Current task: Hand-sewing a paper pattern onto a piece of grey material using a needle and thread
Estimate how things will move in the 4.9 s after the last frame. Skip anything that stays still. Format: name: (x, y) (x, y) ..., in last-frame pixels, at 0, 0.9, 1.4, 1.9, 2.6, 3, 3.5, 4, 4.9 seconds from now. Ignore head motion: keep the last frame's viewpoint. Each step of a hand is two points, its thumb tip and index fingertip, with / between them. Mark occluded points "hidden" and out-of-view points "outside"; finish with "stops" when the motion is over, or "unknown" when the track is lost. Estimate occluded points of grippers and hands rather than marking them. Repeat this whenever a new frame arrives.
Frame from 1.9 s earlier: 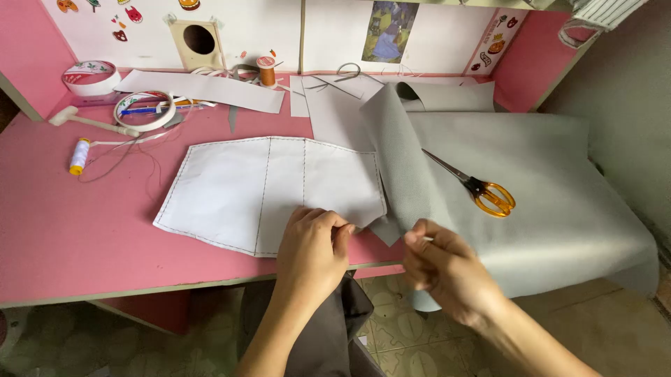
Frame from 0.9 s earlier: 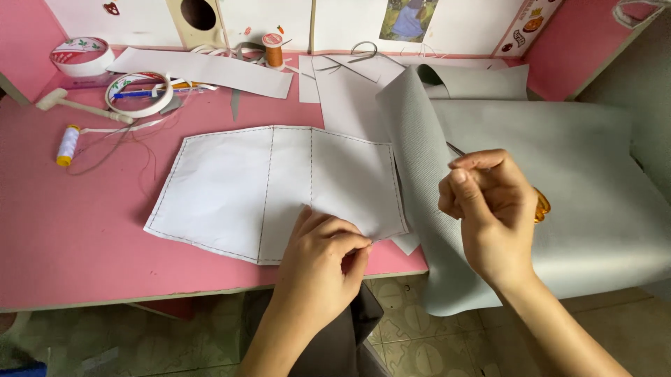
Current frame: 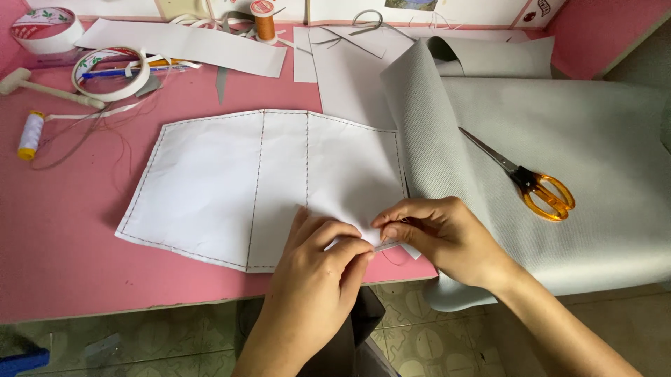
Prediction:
sewing needle with thread: (377, 230) (374, 238) (372, 238) (377, 239) (381, 233) (373, 236) (366, 240) (389, 223) (448, 157)
left hand: (370, 253)/(370, 251) (371, 248)/(368, 250) (369, 248)/(365, 253) (367, 244)/(367, 251) (362, 242)/(367, 244) (361, 242)/(361, 252) (357, 240)/(365, 249) (366, 249)/(369, 245) (358, 251)/(360, 252)
right hand: (385, 234)/(374, 229) (384, 235)/(375, 239) (378, 240)/(367, 242) (383, 233)/(373, 243) (396, 222)/(383, 229) (391, 224)/(378, 232) (386, 252)/(373, 242) (395, 217)/(395, 234) (452, 160)/(446, 179)

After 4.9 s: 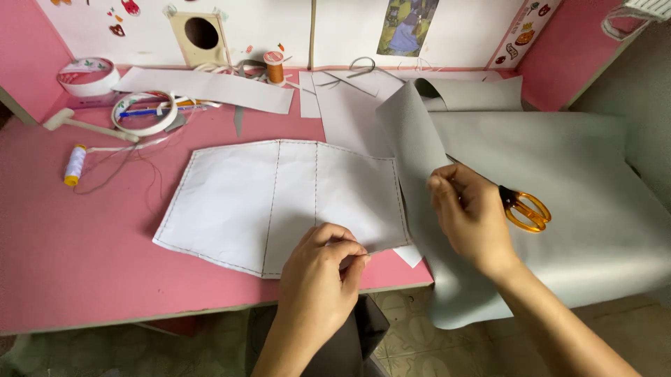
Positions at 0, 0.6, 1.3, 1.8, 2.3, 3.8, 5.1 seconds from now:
sewing needle with thread: (433, 176) (378, 223) (378, 242) (382, 247) (381, 248) (409, 251) (383, 211)
left hand: (362, 257)/(364, 258) (364, 267)/(374, 262) (361, 257)/(363, 260) (369, 256)/(370, 262) (365, 257)/(372, 258) (343, 247)/(346, 252) (363, 245)/(368, 242)
right hand: (437, 178)/(433, 194) (383, 224)/(378, 224) (384, 236)/(376, 241) (385, 237)/(376, 249) (382, 239)/(376, 251) (425, 254)/(429, 257) (391, 213)/(377, 202)

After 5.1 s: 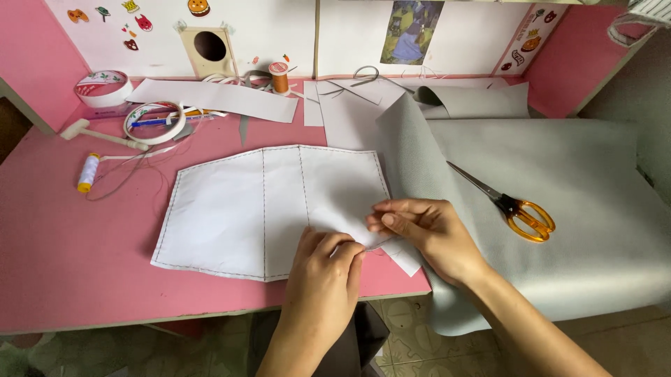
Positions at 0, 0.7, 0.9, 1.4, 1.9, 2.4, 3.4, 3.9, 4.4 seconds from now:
sewing needle with thread: (380, 218) (366, 235) (367, 237) (367, 238) (365, 236) (384, 215) (368, 236) (369, 236) (366, 244)
left hand: (357, 251)/(362, 249) (328, 268)/(355, 250) (335, 264)/(353, 255) (336, 262)/(348, 266) (356, 246)/(354, 252) (354, 242)/(359, 245) stops
right hand: (387, 220)/(374, 209) (373, 233)/(365, 237) (374, 231)/(366, 238) (372, 233)/(365, 239) (368, 233)/(368, 243) (393, 205)/(394, 221) (375, 231)/(380, 242) (376, 231)/(379, 243) (373, 258)/(372, 247)

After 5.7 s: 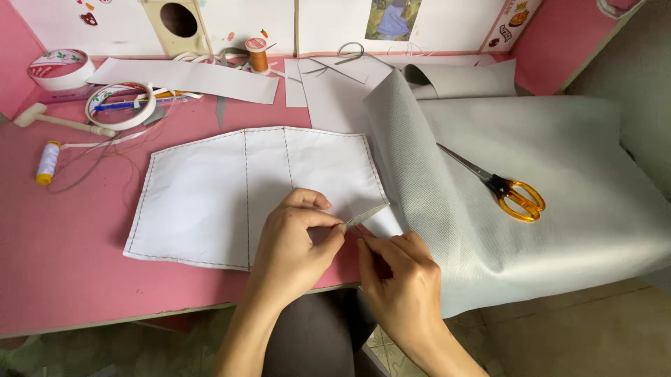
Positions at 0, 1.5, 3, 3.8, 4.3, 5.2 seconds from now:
white paper pattern stitched to grey material: (266, 196) (282, 197) (277, 205) stops
sewing needle with thread: (356, 232) (352, 213) (363, 193) (409, 177) (440, 174) (444, 195)
left hand: (341, 227)/(347, 227) (339, 211)/(352, 216) (372, 185)/(376, 198) (375, 209)/(385, 185) (395, 245)/(399, 248) (437, 246)/(437, 230)
right hand: (364, 243)/(361, 246) (385, 244)/(376, 239) (345, 246)/(346, 211) (401, 194)/(381, 202) (435, 177)/(414, 182) (434, 209)/(405, 199)

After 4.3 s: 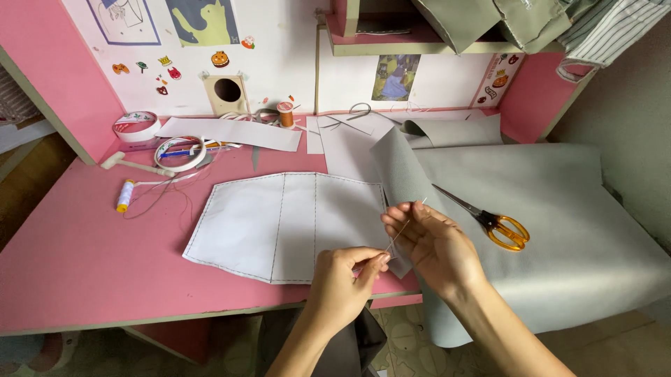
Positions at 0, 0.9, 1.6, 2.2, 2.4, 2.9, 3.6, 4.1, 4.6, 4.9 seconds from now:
sewing needle with thread: (421, 204) (419, 217) (423, 223) (421, 227) (428, 227) (440, 210) (381, 225) (360, 250) stops
left hand: (385, 257)/(389, 261) (410, 251)/(413, 242) (411, 252)/(408, 239) (413, 253)/(417, 248) (413, 255)/(414, 269) (380, 261)/(384, 239) (359, 274)/(364, 264) (349, 263)/(354, 260) (342, 261)/(350, 263) (335, 262)/(350, 263)
right hand: (418, 206)/(402, 210) (411, 227)/(391, 220) (418, 229)/(400, 223) (419, 233)/(400, 229) (421, 234)/(403, 231) (444, 215)/(425, 227) (380, 227)/(365, 224) (365, 249)/(360, 248) (364, 251)/(362, 253) (364, 251)/(362, 254)

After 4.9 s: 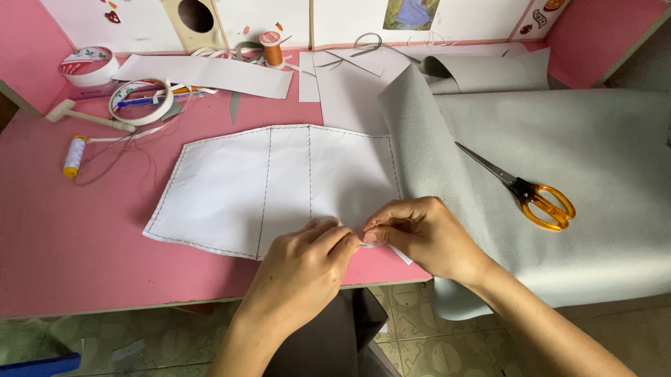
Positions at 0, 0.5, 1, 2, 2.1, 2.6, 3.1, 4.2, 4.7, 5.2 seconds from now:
white paper pattern stitched to grey material: (285, 192) (286, 192) (284, 194) (266, 203) (266, 204) (267, 204) (266, 203) (273, 191) stops
sewing needle with thread: (363, 238) (371, 232) (369, 224) (348, 261) (357, 280) (409, 255) (422, 183) (342, 242) stops
left hand: (329, 249)/(348, 252) (342, 244)/(347, 255) (342, 237)/(337, 256) (326, 236)/(330, 238) (326, 233)/(330, 236) (328, 247)/(333, 245) (324, 266)/(334, 257) (330, 255)/(332, 252) (330, 253)/(330, 253) (335, 244)/(328, 244)
right hand: (367, 234)/(364, 237) (372, 224)/(368, 228) (375, 218)/(368, 219) (354, 273)/(348, 282) (356, 281)/(363, 288) (411, 261)/(412, 266) (423, 198)/(429, 175) (346, 243)/(338, 235) (345, 244)/(351, 246) (342, 238)/(349, 244)

